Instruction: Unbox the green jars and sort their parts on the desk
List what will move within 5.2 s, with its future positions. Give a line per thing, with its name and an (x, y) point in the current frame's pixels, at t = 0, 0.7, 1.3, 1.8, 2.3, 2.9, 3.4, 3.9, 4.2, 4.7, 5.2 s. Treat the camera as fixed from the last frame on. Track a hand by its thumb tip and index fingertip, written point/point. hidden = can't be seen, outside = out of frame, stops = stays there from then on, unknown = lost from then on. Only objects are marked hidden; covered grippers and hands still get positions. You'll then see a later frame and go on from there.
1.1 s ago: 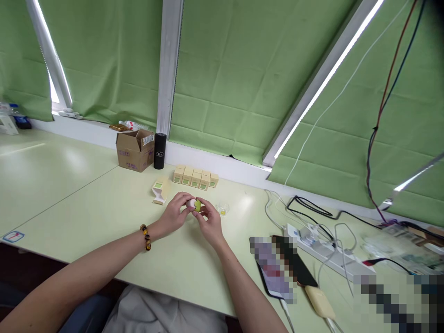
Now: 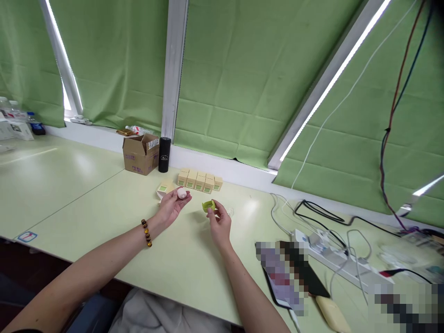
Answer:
green jar lid: (208, 206) (233, 200) (233, 201) (230, 201) (205, 208) (198, 208) (197, 208) (199, 208) stops
white inner jar cup: (182, 192) (204, 200) (215, 207) hidden hidden hidden hidden hidden hidden hidden hidden
left hand: (179, 190)/(183, 189) (208, 205)/(208, 199) (218, 210)/(216, 212) (217, 208)/(218, 200) (198, 216)/(203, 200) (198, 215)/(198, 203) (192, 207)/(196, 215) (192, 208)/(195, 215) (192, 209)/(197, 201) (192, 210)/(196, 209) (191, 209)/(193, 211)
right hand: (209, 207)/(212, 201) (235, 201)/(238, 196) (235, 202)/(238, 197) (232, 203)/(235, 198) (209, 215)/(209, 200) (197, 218)/(204, 205) stops

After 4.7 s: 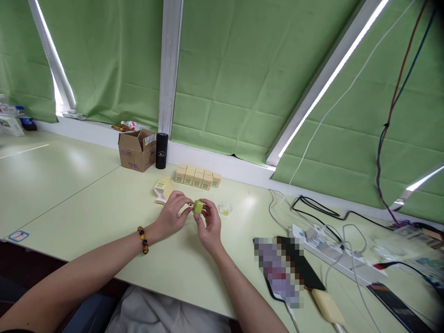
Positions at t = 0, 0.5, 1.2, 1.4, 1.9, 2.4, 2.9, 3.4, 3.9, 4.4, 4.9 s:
green jar lid: (198, 207) (197, 208) (196, 208) (197, 207) (197, 208) (195, 209) (196, 212) (195, 213) (195, 210) (195, 207) (189, 198)
left hand: (190, 207)/(194, 206) (189, 206)/(191, 208) (189, 206)/(192, 210) (190, 207)/(195, 207) (193, 214)/(199, 198) (195, 213)/(197, 201) (194, 214)/(200, 204) (193, 214)/(200, 205) (193, 210)/(198, 201) (193, 209)/(197, 199) (189, 202)/(188, 190)
right hand: (196, 213)/(200, 202) (196, 213)/(199, 201) (196, 213)/(198, 201) (197, 212)/(199, 199) (198, 216)/(199, 201) (203, 213)/(197, 205) (203, 213)/(194, 208) (204, 211)/(197, 210) (203, 211)/(197, 211) (202, 212)/(195, 212) (209, 209)/(203, 208)

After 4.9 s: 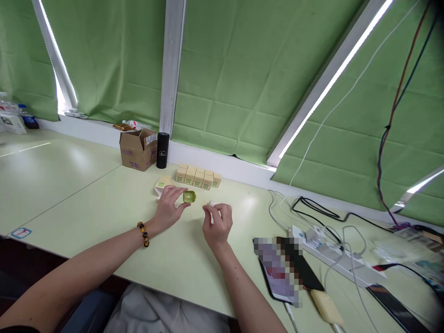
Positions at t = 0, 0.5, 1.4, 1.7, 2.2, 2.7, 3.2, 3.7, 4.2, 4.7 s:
green jar lid: (189, 197) (186, 192) (184, 190) (181, 189) (187, 191) (187, 196) stops
left hand: (189, 201)/(189, 189) (184, 195)/(184, 191) (181, 188)/(183, 194) (178, 187)/(180, 192) (187, 194)/(187, 199) (188, 198)/(184, 205) (188, 200)/(185, 205) (183, 198)/(184, 204) (185, 194)/(187, 199) (186, 202)/(182, 206)
right hand: (210, 209)/(204, 208) (206, 202)/(201, 203) (189, 223)/(187, 225) (189, 222)/(187, 224) (189, 223)/(186, 223) (189, 222)/(186, 223) (189, 222)/(186, 223) (189, 223)/(186, 223) (189, 223)/(185, 223) (200, 212)/(195, 213)

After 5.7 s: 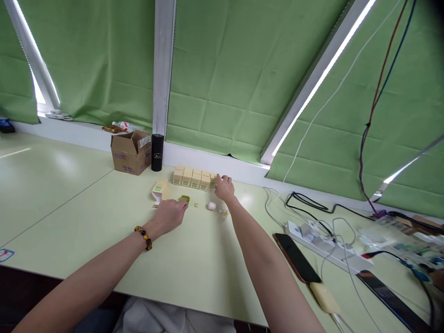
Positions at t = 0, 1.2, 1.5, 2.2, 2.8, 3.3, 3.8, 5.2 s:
small cream carton with green label: (215, 182) (195, 216) (196, 215) (193, 217) (196, 218) (193, 215) (198, 214) (200, 216)
left hand: (185, 205)/(183, 208) (183, 212)/(192, 203) (188, 218)/(193, 208) (181, 216)/(187, 209) (189, 227)/(190, 213) (191, 224)/(190, 207) (196, 222)/(196, 211) (197, 225)/(199, 210)
right hand: (217, 187)/(217, 175) (199, 220)/(203, 205) (201, 225)/(204, 205) (209, 226)/(206, 208) (208, 227)/(203, 206) (211, 227)/(207, 206) (207, 218)/(209, 205) (213, 214)/(219, 201)

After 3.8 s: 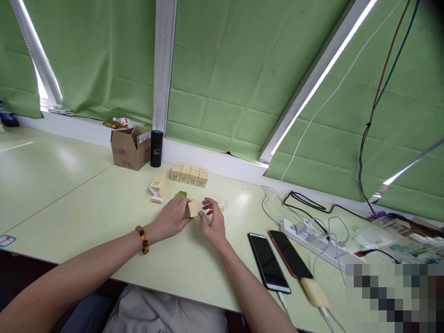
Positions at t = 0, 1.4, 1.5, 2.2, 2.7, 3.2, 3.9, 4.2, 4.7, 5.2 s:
small cream carton with green label: (194, 208) (195, 210) (196, 211) (195, 211) (194, 211) (193, 208) (184, 192) (183, 189) (192, 195) (202, 199)
clear jar with green lid: hidden hidden hidden hidden (197, 214) (200, 210) (194, 217) (191, 220) stops
left hand: (192, 217)/(191, 205) (192, 220)/(194, 205) (193, 220)/(194, 206) (193, 220)/(197, 200) (191, 220)/(201, 203) (189, 211)/(200, 201) (182, 194)/(177, 177) (180, 190)/(178, 181) (182, 191)/(190, 188) (187, 201)/(192, 189)
right hand: (202, 213)/(204, 200) (207, 208)/(215, 196) (211, 205)/(219, 195) (208, 216)/(199, 204) (198, 215)/(197, 215) (204, 207)/(205, 210) (199, 210)/(199, 213) (196, 215)/(194, 217) (202, 208)/(198, 202) (206, 205)/(202, 201)

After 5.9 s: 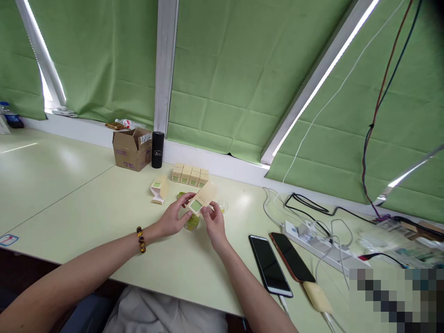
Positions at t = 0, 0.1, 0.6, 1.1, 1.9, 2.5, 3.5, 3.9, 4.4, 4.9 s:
small cream carton with green label: (202, 198) (202, 198) (200, 199) (201, 201) (202, 201) (202, 203) (181, 193) (149, 161) (145, 185) (149, 187)
left hand: (194, 212)/(196, 195) (194, 211)/(196, 195) (193, 211)/(195, 198) (193, 216)/(197, 197) (197, 216)/(198, 197) (194, 207)/(194, 203) (179, 196)/(179, 195) (144, 165)/(140, 163) (142, 186)/(138, 180) (145, 178)/(140, 174)

